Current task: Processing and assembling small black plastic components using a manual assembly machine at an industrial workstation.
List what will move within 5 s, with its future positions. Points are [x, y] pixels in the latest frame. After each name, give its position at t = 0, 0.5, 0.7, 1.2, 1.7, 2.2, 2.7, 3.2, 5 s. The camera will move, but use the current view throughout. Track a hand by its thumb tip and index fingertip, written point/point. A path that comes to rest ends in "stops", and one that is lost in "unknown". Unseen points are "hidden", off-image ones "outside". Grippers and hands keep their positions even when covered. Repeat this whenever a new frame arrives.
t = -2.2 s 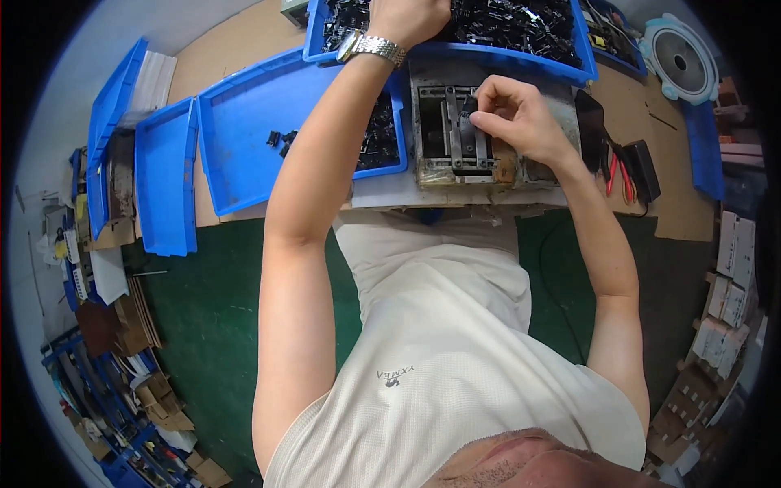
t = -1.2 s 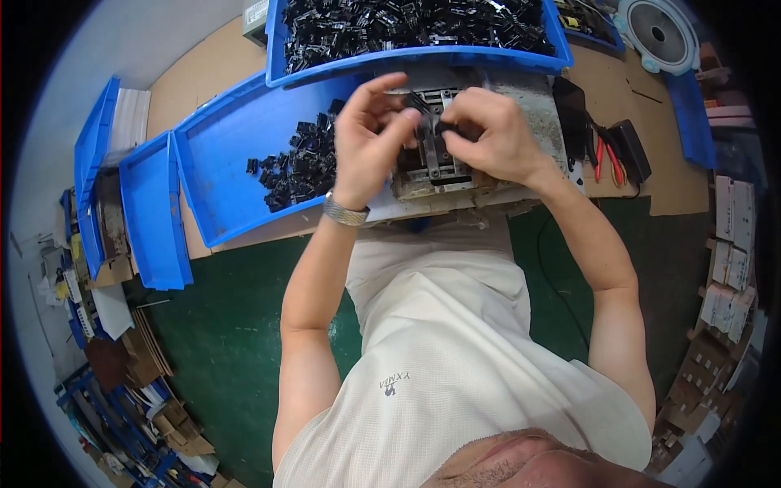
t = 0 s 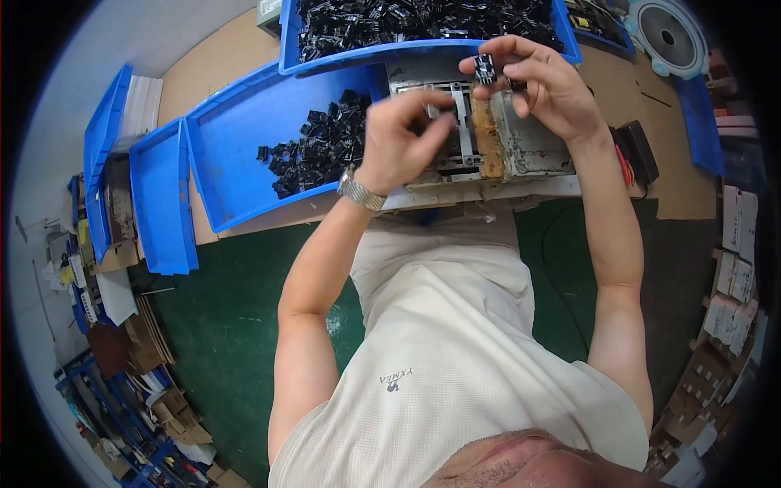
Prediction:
small black plastic component: [486, 68] [460, 105] [454, 111] hidden hidden hidden hidden hidden hidden
small black plastic component: hidden hidden hidden [421, 71] [430, 128] hidden hidden hidden hidden
small black plastic component: hidden hidden hidden hidden hidden [464, 100] [458, 117] hidden hidden
left hand: [438, 110]/[440, 100] outside outside [415, 80]/[412, 57] [446, 128]/[449, 117] [395, 5]/[397, 3] [411, 17]/[415, 2] [444, 120]/[447, 105] [357, 3]/outside
right hand: [508, 64]/[481, 48] [460, 114]/[457, 100] [458, 118]/[460, 104] [482, 90]/[470, 75] [507, 6]/outside [471, 88]/[442, 82] [461, 123]/[463, 110] [552, 16]/[540, 14] [386, 117]/[376, 104]

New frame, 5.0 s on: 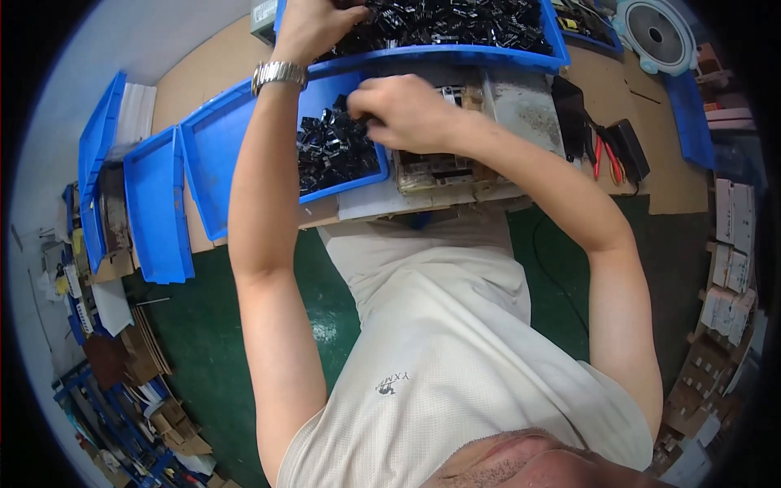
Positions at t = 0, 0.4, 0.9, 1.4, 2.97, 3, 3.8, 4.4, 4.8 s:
small black plastic component: hidden hidden [528, 36] [452, 114] hidden hidden hidden hidden hidden
small black plastic component: hidden hidden hidden hidden [493, 21] [498, 21] [472, 90] [453, 108] [453, 128]
left hand: [359, 8]/[353, 4] [333, 125]/[322, 120] [371, 33]/[382, 19] [365, 16]/[363, 10] [407, 42]/[401, 35] [397, 26]/[390, 22] [441, 112]/[438, 91] [407, 91]/[403, 77] [395, 38]/[380, 40]
right hand: [386, 120]/[376, 108] [507, 17]/[500, 6] [538, 36]/[529, 22] [461, 118]/[461, 103] [495, 7]/outside [493, 4]/outside [480, 94]/[464, 75] [460, 113]/[460, 100] [456, 129]/[450, 116]

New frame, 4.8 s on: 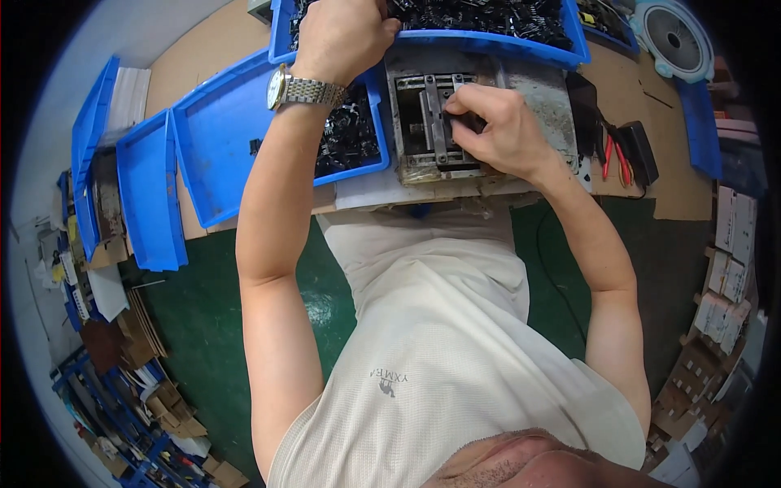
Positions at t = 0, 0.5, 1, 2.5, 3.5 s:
small black plastic component: hidden [424, 65] [437, 121] hidden hidden
small black plastic component: hidden hidden hidden [334, 84] [449, 96]
left hand: [399, 19]/[382, 20] [432, 77]/[430, 54] [449, 123]/[454, 111] [328, 98]/[318, 66] [448, 114]/[446, 79]
right hand: [462, 118]/[455, 104] outside [493, 32]/[478, 8] [611, 115]/[619, 108] [649, 114]/[646, 107]

